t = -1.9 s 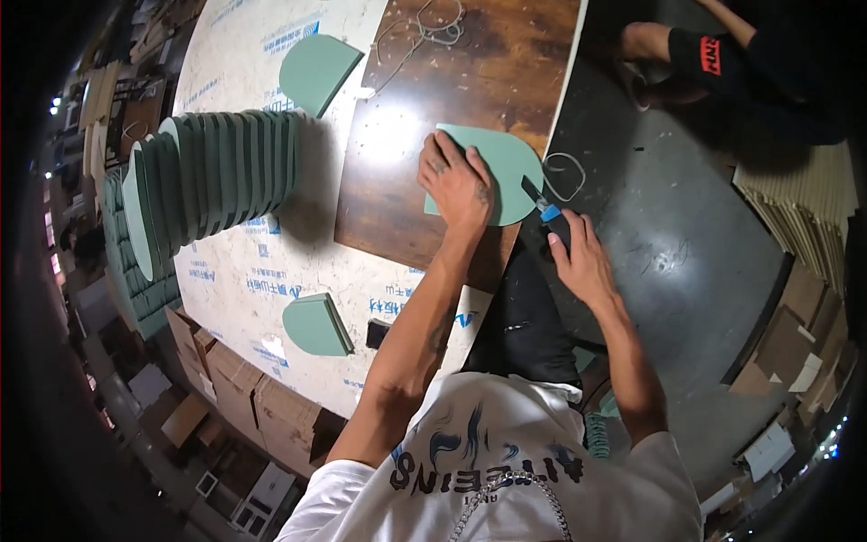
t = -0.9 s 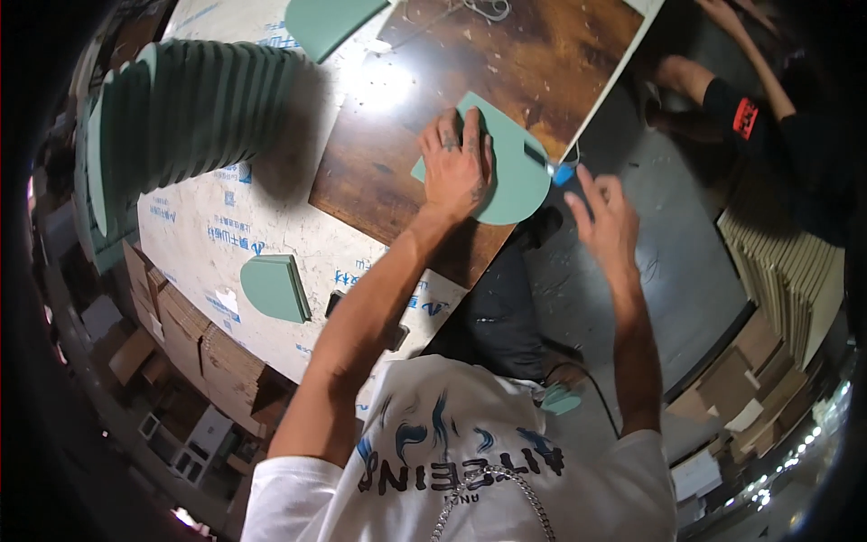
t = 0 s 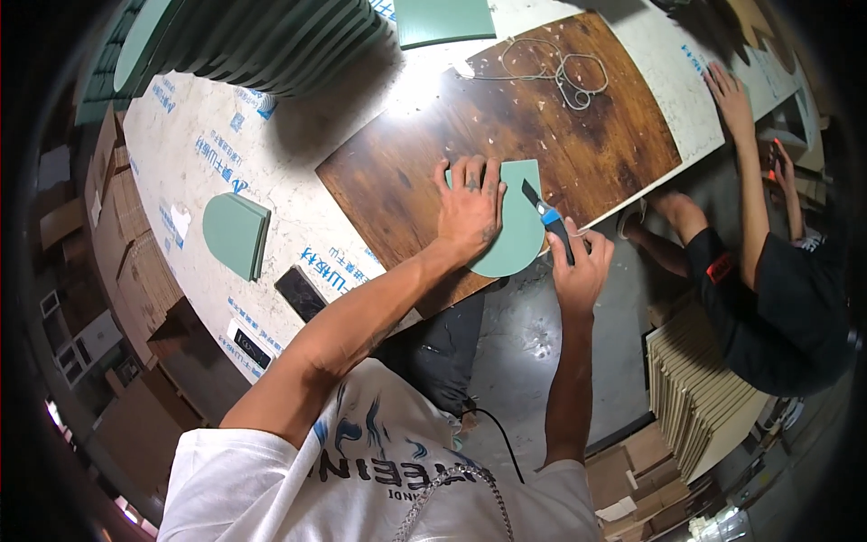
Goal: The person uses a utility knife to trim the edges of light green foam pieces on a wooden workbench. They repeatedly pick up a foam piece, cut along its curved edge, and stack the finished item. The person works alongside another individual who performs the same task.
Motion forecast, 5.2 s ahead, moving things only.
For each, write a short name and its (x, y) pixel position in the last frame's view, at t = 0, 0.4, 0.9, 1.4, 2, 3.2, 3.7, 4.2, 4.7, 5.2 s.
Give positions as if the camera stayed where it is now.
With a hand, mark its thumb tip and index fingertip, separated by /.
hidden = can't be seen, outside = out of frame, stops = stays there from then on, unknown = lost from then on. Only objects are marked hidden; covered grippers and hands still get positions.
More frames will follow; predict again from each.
blue utility knife: (551, 218) (553, 167) (536, 337) (559, 332) (570, 219) (579, 333) (546, 324) (536, 324) (523, 319) (520, 328)
light green arched foam piece: (499, 217) (500, 217) (494, 202) (497, 191) (501, 168) (445, 10) stops
light green arched foam piece: (142, 41) (142, 41) (142, 41) (142, 41) (142, 41) hidden (420, 174) (491, 225) (488, 239) (488, 241)
left hand: (502, 187)/(494, 160) (507, 189)/(499, 162) (511, 194)/(503, 154) (509, 264)/(537, 237) (443, 112)/(455, 83) (131, 50)/(123, 68) (368, 70)/(393, 68) (454, 199)/(445, 173) (509, 241)/(503, 195) (510, 239)/(502, 196)
right hand: (552, 239)/(568, 222) (551, 187)/(566, 172) (565, 323)/(544, 321) (547, 336)/(556, 329) (530, 212)/(543, 206) (568, 321)/(575, 316) (542, 321)/(533, 316) (534, 327)/(522, 319) (516, 332)/(526, 327) (508, 344)/(522, 343)

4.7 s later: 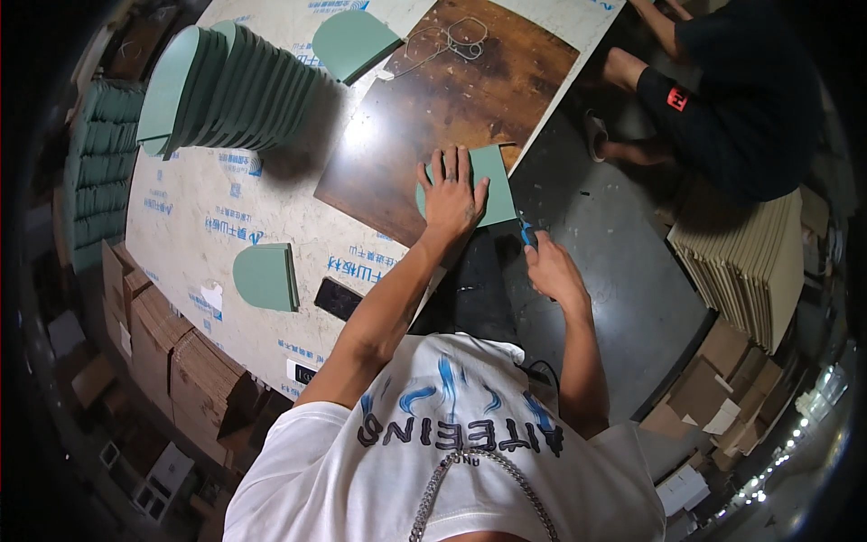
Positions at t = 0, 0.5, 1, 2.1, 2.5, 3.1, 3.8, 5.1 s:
blue utility knife: (528, 237) (530, 246) (531, 247) (545, 214) (556, 206) (532, 225) (533, 240) (523, 225)
light green arched foam piece: (467, 188) (468, 189) (468, 189) (478, 221) (472, 146) (461, 180) (468, 193) (470, 190)
left hand: (484, 182)/(461, 149) (484, 179)/(461, 150) (485, 180)/(461, 150) (470, 189)/(444, 177) (463, 175)/(468, 146) (474, 185)/(445, 154) (489, 191)/(449, 156) (476, 187)/(448, 156)
right hand: (527, 249)/(535, 244) (526, 263)/(539, 259) (529, 260)/(541, 263) (522, 214)/(527, 205) (536, 199)/(539, 202) (531, 235)/(537, 225) (529, 249)/(537, 255) (508, 218)/(514, 207)

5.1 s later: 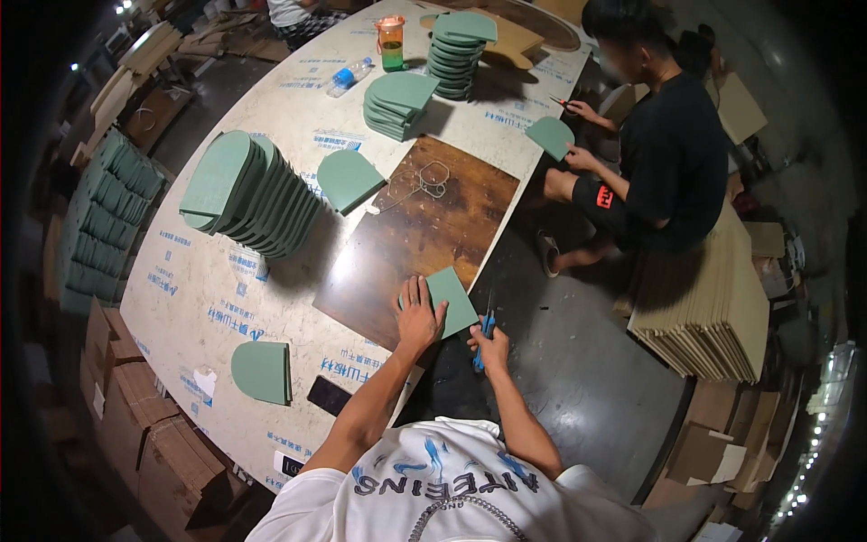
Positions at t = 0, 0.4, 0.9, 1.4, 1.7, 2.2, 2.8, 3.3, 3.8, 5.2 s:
blue utility knife: (485, 332) (484, 326) (479, 257) (460, 226) (461, 228) (462, 228) (463, 225) (463, 223) (463, 213) (502, 319)
light green arched foam piece: (439, 304) (439, 305) (436, 300) (436, 305) (437, 307) (438, 309) (439, 305) (441, 304) (448, 292) (432, 279)
left hand: (443, 302)/(420, 278) (439, 303)/(418, 280) (431, 299)/(411, 277) (427, 308)/(407, 287) (429, 310)/(409, 290) (430, 310)/(409, 292) (431, 308)/(411, 288) (431, 307)/(412, 285) (452, 290)/(446, 262) (448, 262)/(433, 240)
right hand: (472, 327)/(477, 318) (469, 326)/(474, 324) (478, 266)/(487, 247) (454, 231)/(468, 214) stops

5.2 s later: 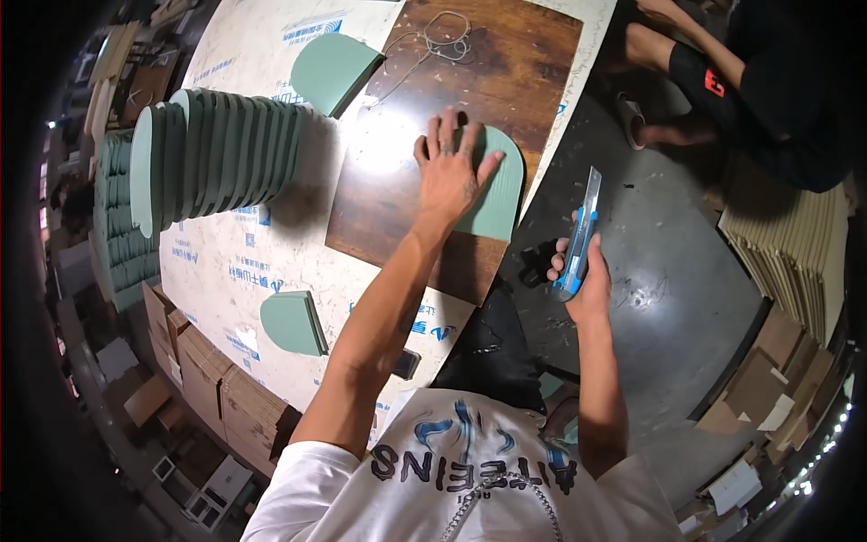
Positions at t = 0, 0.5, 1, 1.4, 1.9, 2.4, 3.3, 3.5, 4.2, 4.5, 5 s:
blue utility knife: (580, 241) (538, 225) (560, 220) (552, 204) (532, 139) (555, 198) (554, 194) (551, 176) (549, 200) (542, 172) (530, 182)
light green arched foam piece: (478, 182) (484, 154) (484, 154) (484, 155) (486, 156) (480, 194) (475, 177) (476, 176) (464, 170) (464, 171) (470, 180)
left hand: (500, 156)/(474, 125) (470, 124)/(446, 107) (461, 127)/(442, 109) (461, 132)/(443, 111) (467, 136)/(449, 110) (475, 163)/(445, 145) (478, 158)/(455, 134) (479, 158)/(458, 132) (464, 152)/(421, 140) (477, 152)/(436, 128) (452, 150)/(441, 135)
right hand: (597, 234)/(572, 218) (545, 250)/(554, 220) (564, 245)/(571, 219) (559, 228)/(562, 198) (541, 161)/(544, 138) (562, 220)/(564, 194) (562, 217)/(564, 189) (558, 196)/(560, 171) (558, 220)/(558, 194) (550, 192)/(550, 166) (540, 202)/(540, 174)

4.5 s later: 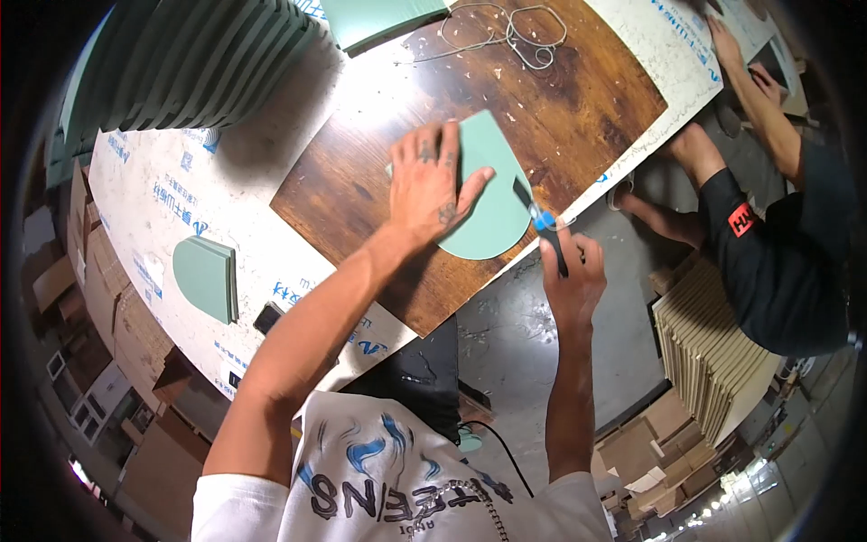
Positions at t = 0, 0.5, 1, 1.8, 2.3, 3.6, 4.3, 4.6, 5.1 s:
blue utility knife: (545, 224) (529, 231) (607, 225) (583, 295) (591, 280) (528, 217) (528, 247) (533, 237) (529, 254)
light green arched foam piece: (466, 187) (469, 201) (472, 207) (493, 282) (455, 178) (468, 166) (460, 204) stops
left hand: (490, 173)/(458, 122) (465, 158)/(461, 135) (468, 162)/(471, 141) (464, 332)/(502, 300) (468, 163)/(469, 117) (459, 145)/(462, 118) (458, 185)/(443, 147) (461, 192)/(449, 153) (468, 175)/(462, 131)
right hand: (542, 246)/(557, 223) (528, 254)/(546, 230) (593, 237)/(603, 231) (554, 287)/(553, 290) (596, 283)/(577, 281) (527, 241)/(545, 221) (522, 274)/(543, 256) (531, 262)/(548, 240) (528, 278)/(545, 260)

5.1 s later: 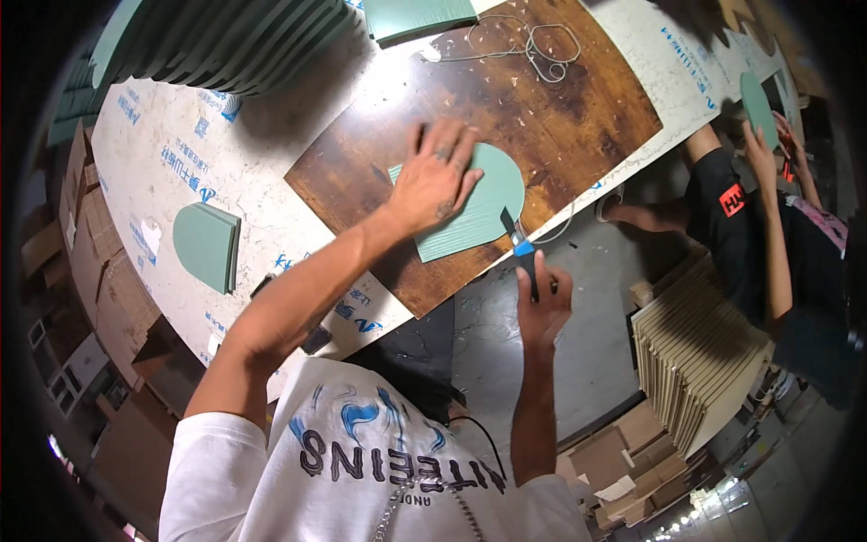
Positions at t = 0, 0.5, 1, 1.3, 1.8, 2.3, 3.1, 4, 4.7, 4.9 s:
blue utility knife: (523, 249) (528, 223) (523, 258) (525, 236) (520, 260) (524, 207) (532, 326) (553, 376) (558, 295) (600, 268)
light green arched foam piece: (461, 201) (456, 201) (455, 196) (454, 200) (456, 198) (464, 201) (464, 199) (462, 188) (474, 278) (476, 290)
left hand: (475, 171)/(474, 130) (463, 177)/(451, 144) (469, 172)/(467, 146) (466, 176)/(472, 152) (457, 171)/(436, 139) (453, 174)/(436, 145) (498, 160)/(477, 102) (541, 281)/(553, 239) (465, 282)/(460, 215) (442, 273)/(449, 259)
right hand: (520, 272)/(538, 256) (525, 246)/(543, 227) (516, 280)/(536, 264) (523, 258)/(540, 241) (516, 281)/(533, 264) (528, 230)/(540, 205) (515, 328)/(520, 345) (541, 367)/(536, 372) (520, 294)/(540, 289) (563, 262)/(557, 253)

